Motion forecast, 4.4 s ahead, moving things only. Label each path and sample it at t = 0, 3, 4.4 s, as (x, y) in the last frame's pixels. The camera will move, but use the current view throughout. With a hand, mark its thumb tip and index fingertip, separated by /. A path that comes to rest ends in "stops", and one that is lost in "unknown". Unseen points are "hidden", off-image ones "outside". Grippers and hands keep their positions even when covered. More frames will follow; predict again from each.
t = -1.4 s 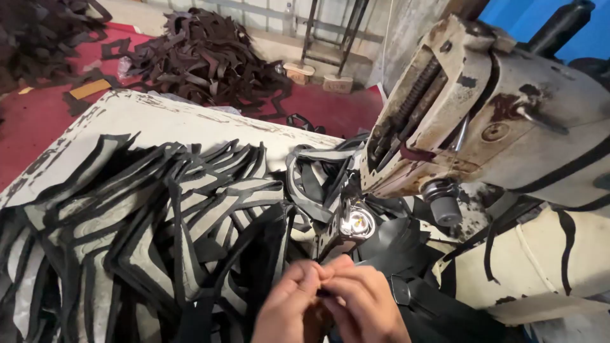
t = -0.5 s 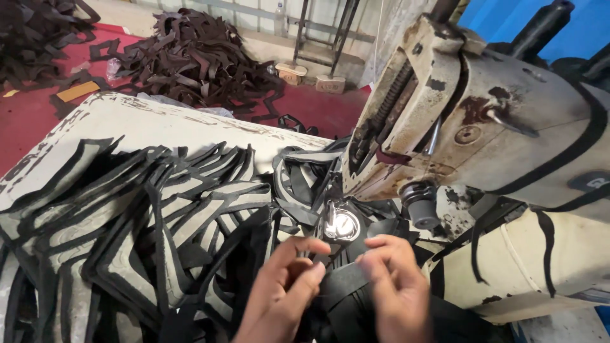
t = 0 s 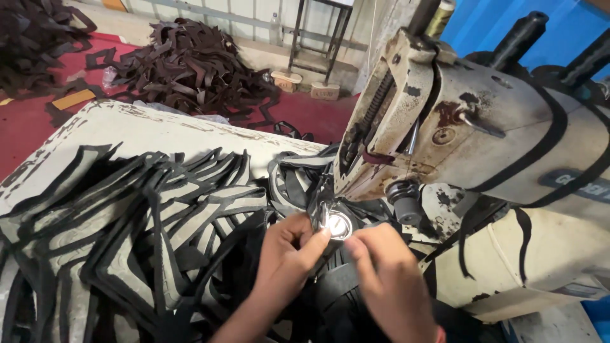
shiny metal bobbin cover: (380, 291) (380, 291) (376, 237)
left hand: (323, 236)/(306, 252) (318, 272)/(320, 250) (286, 277)/(281, 272)
right hand: (350, 250)/(350, 244) (402, 299)/(405, 287) (394, 236)/(375, 232)

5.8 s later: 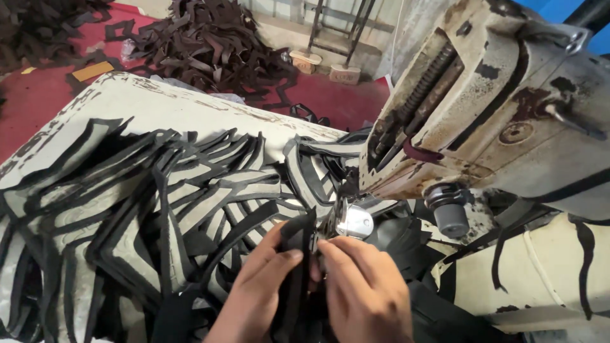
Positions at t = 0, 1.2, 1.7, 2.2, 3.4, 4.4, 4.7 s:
grey V-shaped piece with black edges: (294, 272) (325, 256) (321, 266) (319, 268) (318, 276) (291, 295) (315, 292)
left hand: (295, 256)/(316, 231) (334, 255)/(334, 253) (307, 239)/(329, 255) (301, 260)/(311, 266) (293, 279)/(296, 251) (302, 273)/(304, 256) (269, 295)/(293, 248)
right hand: (331, 267)/(323, 244) (363, 228)/(365, 207) (361, 224)/(361, 207) (363, 223)/(362, 209) (360, 224)/(367, 211) outside/(307, 334) (339, 337)/(327, 312)

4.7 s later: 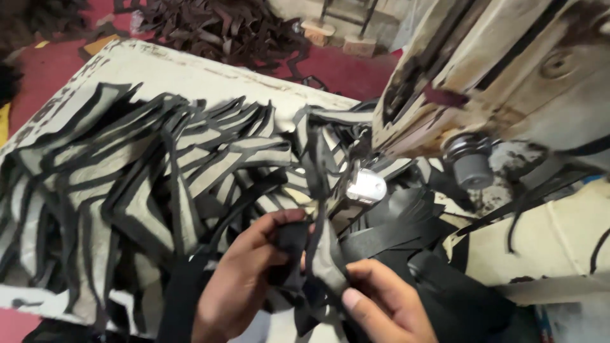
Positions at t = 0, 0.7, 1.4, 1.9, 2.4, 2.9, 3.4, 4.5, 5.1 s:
grey V-shaped piece with black edges: (326, 259) (317, 249) (296, 287) (289, 292) (293, 306) (292, 291) (293, 311) (334, 249) (314, 311)
black leather strip: (291, 250) (313, 289) (303, 259) (304, 283) (308, 290) (304, 302) (310, 265) (348, 223) (335, 179)
left hand: (281, 259)/(305, 216) (295, 259)/(304, 254) (282, 290)/(304, 265) (253, 278)/(276, 278) (262, 302)/(299, 284) (276, 310)/(293, 286) (297, 219)/(309, 212) (338, 162)/(337, 131) (336, 217)/(346, 194)
right hand: (350, 303)/(338, 279) (338, 281)/(329, 262) (331, 318)/(337, 305) (327, 322)/(332, 310) (326, 336)/(324, 322) (312, 323)/(315, 300) (324, 329)/(316, 325) (362, 273)/(345, 266) (335, 335)/(325, 330)

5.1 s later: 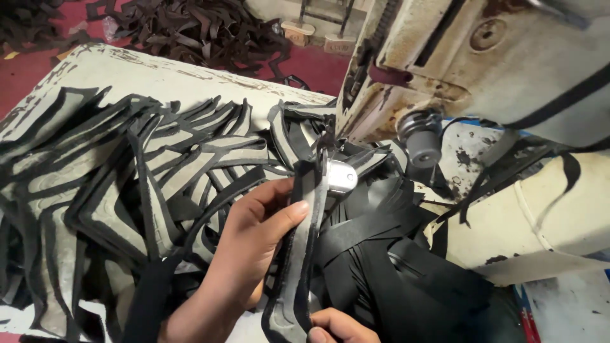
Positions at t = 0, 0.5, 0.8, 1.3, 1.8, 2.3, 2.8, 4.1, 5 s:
grey V-shaped piece with black edges: (288, 310) (286, 302) (292, 300) (290, 309) (286, 312) (283, 305) (286, 310) (325, 198) (317, 162)
black leather strip: (305, 176) (309, 175) (307, 174) (308, 179) (308, 183) (307, 185) (309, 185) (331, 248) hidden
left hand: (301, 213)/(312, 190) (306, 205)/(311, 175) (307, 204)/(310, 195) (307, 201)/(294, 214) (310, 204)/(314, 173) (311, 209)/(317, 174) (312, 207)/(317, 172) (308, 196)/(308, 182) (298, 178)/(308, 179)
right hand: (314, 333)/(305, 329) (314, 329)/(303, 322) (319, 327)/(310, 319) (315, 332)/(306, 329) (309, 334)/(302, 334) (311, 335)/(303, 329) (307, 336)/(300, 331) (342, 217)/(329, 215) (324, 199)/(305, 204)

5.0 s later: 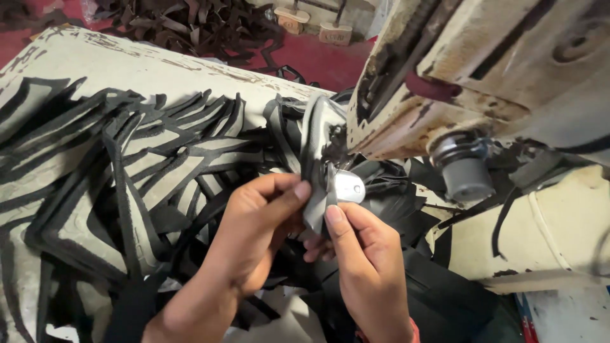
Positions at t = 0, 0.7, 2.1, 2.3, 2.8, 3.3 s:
grey V-shaped piece with black edges: (317, 167) (279, 139) stops
grey V-shaped piece with black edges: hidden (197, 285) (266, 268) (314, 310) (251, 308) (251, 302)
black leather strip: hidden (334, 255) (250, 340) (215, 298) (255, 289) (266, 295)
left hand: (301, 191)/(311, 191) (308, 318)/(309, 315) outside (199, 313)/(228, 299) (228, 298)/(254, 285) (230, 297)/(253, 280)
right hand: (331, 216)/(310, 220) (327, 282)/(328, 253) (258, 264)/(243, 260) (304, 292)/(290, 273) (288, 332)/(292, 303) (289, 331)/(290, 312)

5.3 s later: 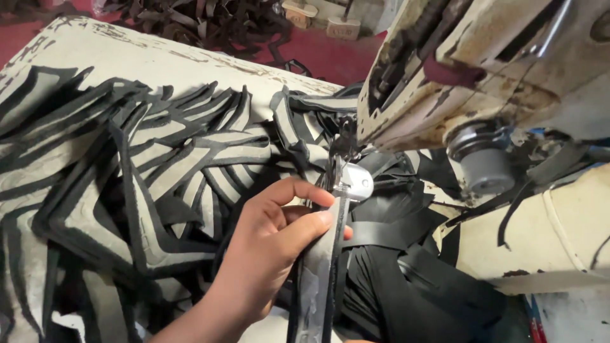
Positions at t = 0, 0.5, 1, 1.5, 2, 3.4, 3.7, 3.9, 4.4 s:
grey V-shaped piece with black edges: (313, 310) (306, 292) (313, 287) (333, 221) (324, 203) (300, 156) stops
black leather strip: (336, 267) (328, 259) (323, 176) (332, 296) (324, 301) hidden hidden hidden hidden
grey V-shaped piece with black edges: (226, 222) (226, 222) (226, 222) (226, 222) (226, 222) (226, 222) (226, 222) (226, 222) (254, 285)
black leather strip: (381, 233) (381, 233) (381, 233) hidden hidden (324, 316) (303, 304) (290, 296) (259, 279)
left hand: (322, 222)/(331, 207) (324, 209)/(319, 183) (324, 208)/(327, 193) (320, 227)/(316, 221) (304, 225)/(311, 221) (308, 341)/(315, 307) outside outside (237, 275)/(266, 277)

